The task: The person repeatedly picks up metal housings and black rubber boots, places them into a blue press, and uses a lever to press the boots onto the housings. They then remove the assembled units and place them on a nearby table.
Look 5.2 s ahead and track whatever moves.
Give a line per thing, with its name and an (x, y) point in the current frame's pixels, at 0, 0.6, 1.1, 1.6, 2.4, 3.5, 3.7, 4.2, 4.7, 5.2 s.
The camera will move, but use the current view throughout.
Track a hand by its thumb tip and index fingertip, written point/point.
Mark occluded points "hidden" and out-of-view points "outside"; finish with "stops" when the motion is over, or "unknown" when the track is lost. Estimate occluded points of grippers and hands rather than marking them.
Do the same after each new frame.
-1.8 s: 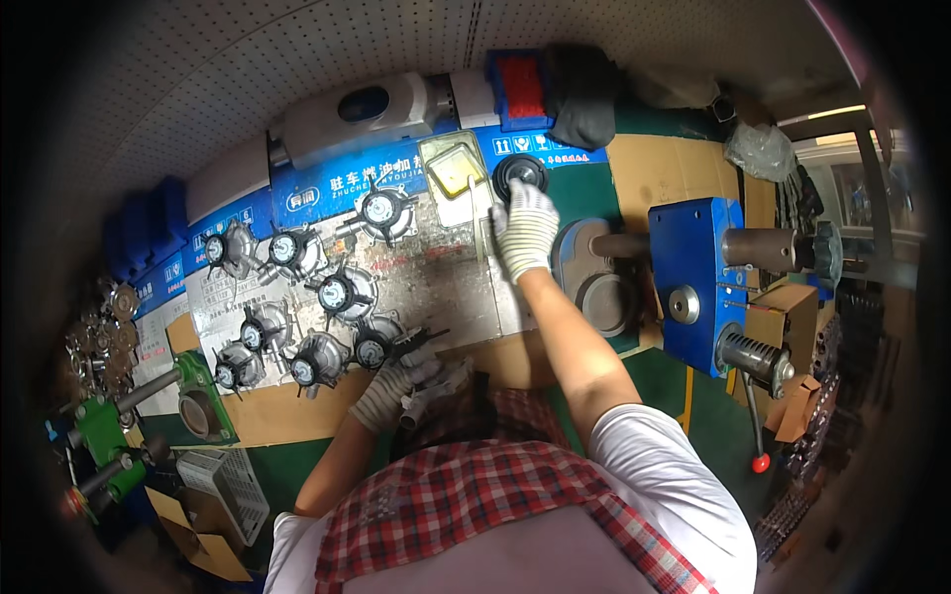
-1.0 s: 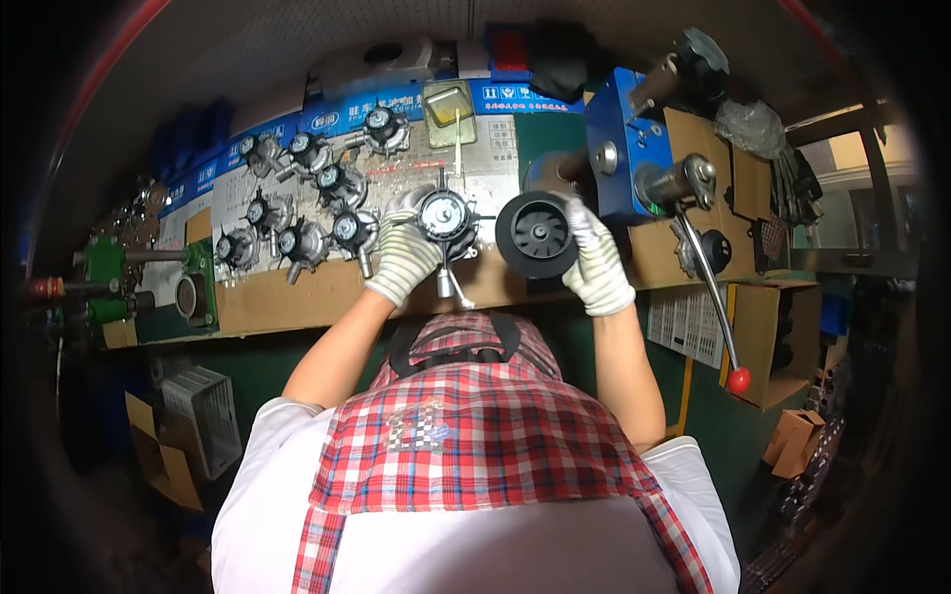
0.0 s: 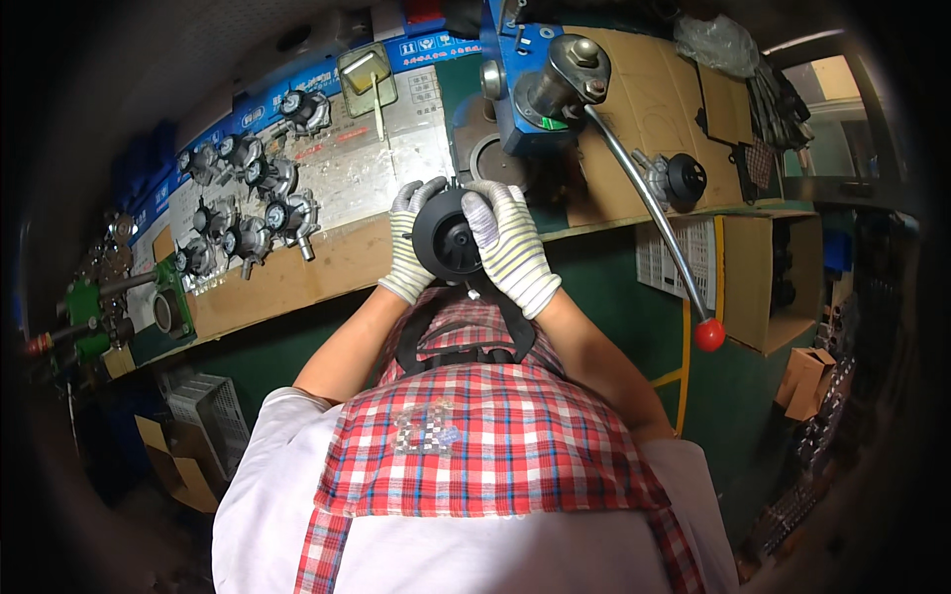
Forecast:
metal housing with white connector: (450, 245) (506, 210) (496, 183) (500, 175) (507, 177) (511, 189) (473, 213) (399, 280) (492, 347) (564, 396)
black round finned boot: (455, 235) (510, 166) (508, 159) (508, 139) (512, 141) (512, 160) (483, 181) (389, 287) (500, 352) (581, 397)
assembled metal housing with black boot: (675, 180) (675, 180) (675, 180) (675, 180) (675, 180) (675, 180) (675, 180) (653, 197) (506, 495) (486, 529)
steel press lever with red knob: (652, 211) (652, 211) (652, 211) (652, 211) (607, 189) (659, 215) (666, 229) stops
left hand: (461, 219)/(451, 182) (518, 178)/(504, 152) (496, 201)/(472, 129) (524, 164)/(494, 110) (532, 160)/(504, 119) (490, 146)/(484, 151) (464, 167)/(460, 177) (380, 290)/(369, 281) (457, 304)/(449, 296) (585, 404)/(579, 392)
right hand: (464, 199)/(473, 187) (529, 156)/(531, 134) (520, 156)/(529, 143) (593, 156)/(581, 154) (604, 226)/(607, 238) (720, 262)/(654, 225) (715, 195)/(686, 197) (668, 212)/(666, 218) (516, 497)/(511, 503) (488, 542)/(481, 534)

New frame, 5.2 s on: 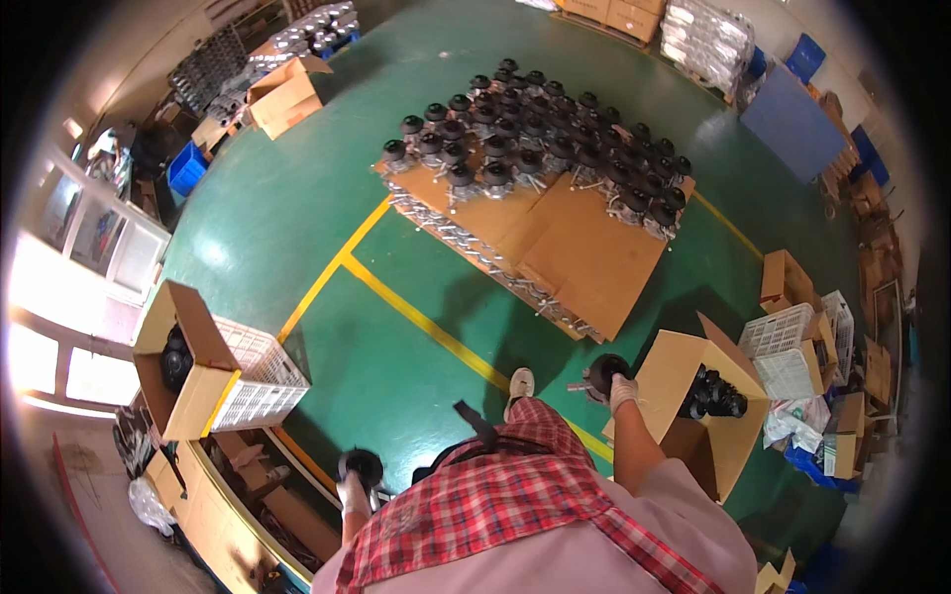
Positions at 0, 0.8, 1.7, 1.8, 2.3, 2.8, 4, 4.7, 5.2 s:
metal housing with white connector: (367, 487) (544, 231) hidden hidden hidden hidden hidden hidden hidden
black round finned boot: (360, 468) (544, 226) hidden hidden hidden hidden hidden hidden hidden
assembled metal housing with black boot: (606, 377) (587, 237) hidden hidden hidden hidden hidden hidden hidden
left hand: (358, 467)/(361, 467) (542, 225)/(536, 233) (375, 325)/(367, 320) (338, 380)/(330, 380) outside outside outside outside/(590, 592) outside
right hand: (618, 370)/(618, 374) (593, 229)/(604, 225) (628, 402)/(632, 405) (641, 387)/(645, 387) (578, 359)/(586, 355) outside unknown

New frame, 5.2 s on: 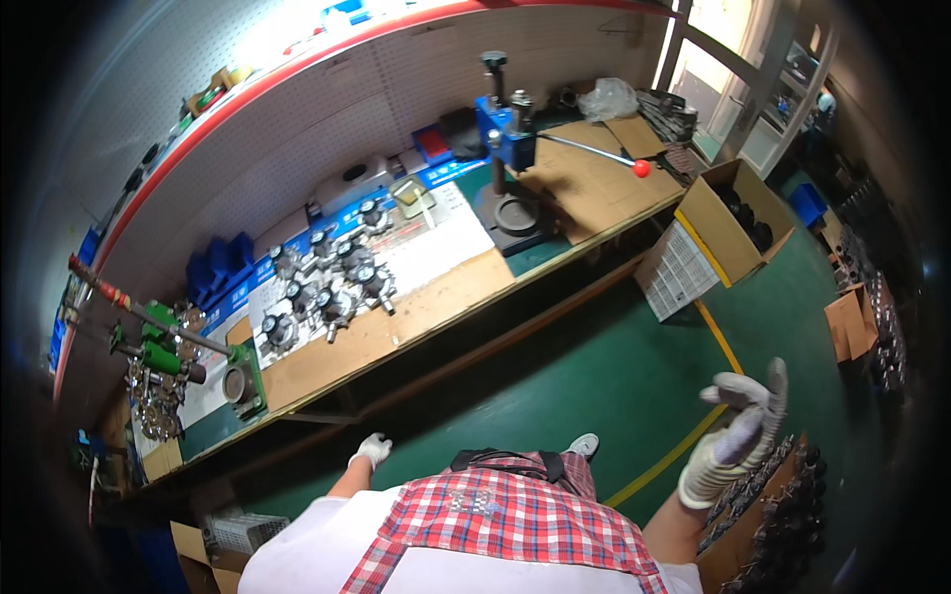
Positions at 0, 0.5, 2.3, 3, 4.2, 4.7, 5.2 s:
stack of black round boots: hidden hidden (747, 212) (727, 220) (729, 220) (740, 224) (732, 225)
left hand: (391, 441)/(382, 437) (609, 358)/(607, 349) (739, 208)/(736, 216) (713, 209)/(721, 209) (726, 213)/(725, 215) (719, 208)/(733, 209) (734, 224)/(726, 218)
right hand: (756, 412)/(772, 360) (780, 382)/(782, 371) (764, 217)/(759, 209) (721, 209)/(723, 204) (747, 185)/(742, 183) (734, 198)/(731, 195) (764, 187)/(762, 174)

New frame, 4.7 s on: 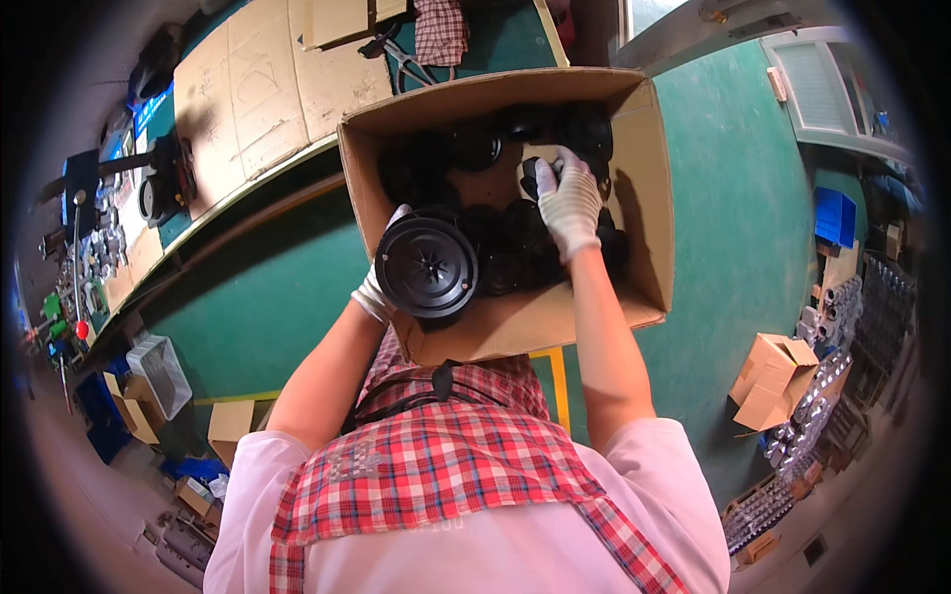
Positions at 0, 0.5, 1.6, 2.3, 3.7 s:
stack of black round boots: (426, 267) (436, 246) (441, 257) (452, 268) (374, 309)
left hand: (402, 206)/(444, 220) (439, 247)/(448, 217) (440, 245)/(457, 224) (432, 222)/(467, 227) (347, 270)/(371, 258)
right hand: (535, 171)/(552, 154) (511, 253)/(504, 228) (576, 220)/(593, 194) (559, 229)/(550, 202) (479, 128)/(514, 127)

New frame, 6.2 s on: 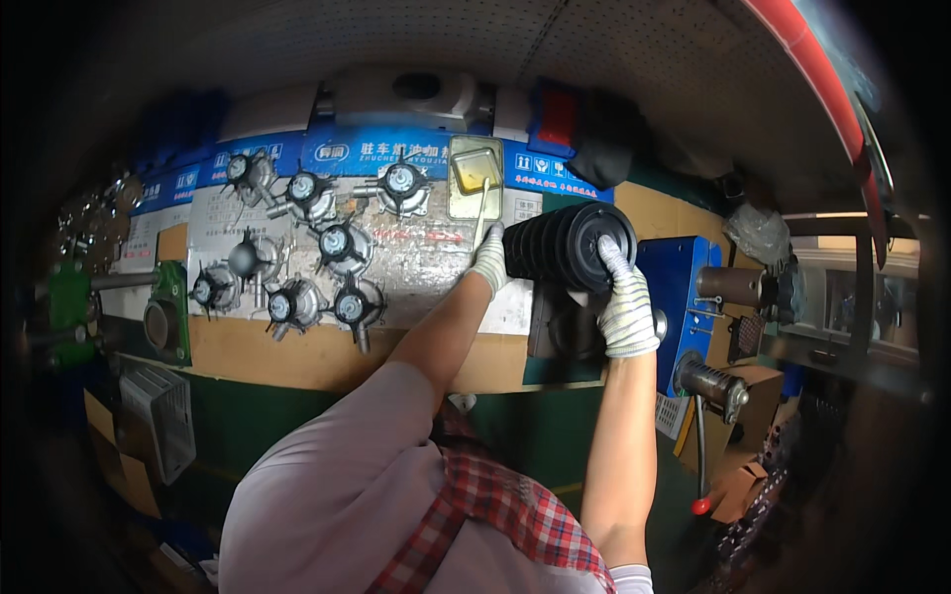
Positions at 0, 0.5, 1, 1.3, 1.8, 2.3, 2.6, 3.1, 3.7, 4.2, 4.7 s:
stack of black round boots: (568, 248) (565, 256) (560, 224) (567, 232) (562, 225) stops
black round finned boot: (602, 245) (609, 256) (589, 220) (605, 229) (598, 218) stops
metal housing with black spoked top: (355, 304) (355, 304) (355, 304) (355, 304) (359, 306) (384, 311) (412, 345) (413, 351) (420, 343) (407, 389) (388, 330)
thin pale oil brush: (481, 211) (481, 211) (481, 211) (481, 211) (481, 211) (487, 203) (491, 208) (471, 194) (484, 253) (476, 300) (482, 223)
left hand: (500, 223)/(525, 230) (485, 232)/(491, 244) (491, 224)/(509, 230) (503, 234)/(520, 245) (386, 303)/(367, 264) (400, 327)/(392, 294) (428, 365)/(418, 324) (398, 394)/(389, 332) (443, 348)/(437, 336) (444, 382)/(437, 367) (374, 364)/(401, 311)
right hand: (609, 240)/(598, 235) (614, 247)/(598, 243) (600, 210)/(592, 212) (606, 216)/(599, 217) (621, 251)/(659, 241) (467, 230)/(485, 215) (482, 231)/(496, 214) (481, 186)/(487, 180) (501, 294)/(501, 267) (517, 343)/(506, 319) (491, 246)/(495, 243)

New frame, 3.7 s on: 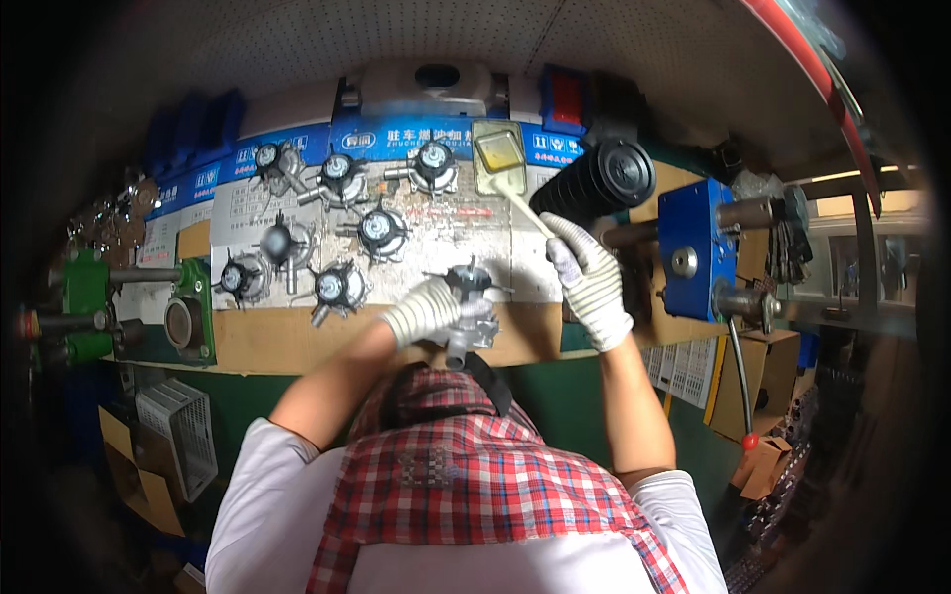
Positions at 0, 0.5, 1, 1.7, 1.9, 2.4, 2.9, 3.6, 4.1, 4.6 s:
black round finned boot: (623, 172) (623, 172) (623, 172) (623, 172) (616, 169) (657, 274) (620, 369) (619, 321) (606, 275) (613, 275)
metal housing with black spoked top: (468, 304) (474, 331) (440, 289) (371, 275) (388, 239) (502, 271) (590, 328) (603, 365) (606, 303) (616, 306)
thin pale oil brush: (526, 211) (529, 254) (511, 194) (497, 193) stops
left hand: (489, 310)/(479, 302) (506, 326)/(491, 320) (423, 329)/(446, 275) (404, 307)/(414, 273) (392, 256)/(409, 236) (478, 273)/(486, 213) (581, 325)/(582, 279) (606, 363)/(587, 343) (618, 279)/(620, 264) (614, 309)/(608, 242)
right hand: (549, 242)/(545, 220) (571, 282)/(560, 260) (524, 215)/(525, 214) (526, 193)/(544, 168) (582, 195)/(607, 158) (742, 276)/(695, 231) (650, 341)/(630, 311) (639, 287)/(619, 296) (629, 278)/(623, 281) (629, 269)/(630, 266)

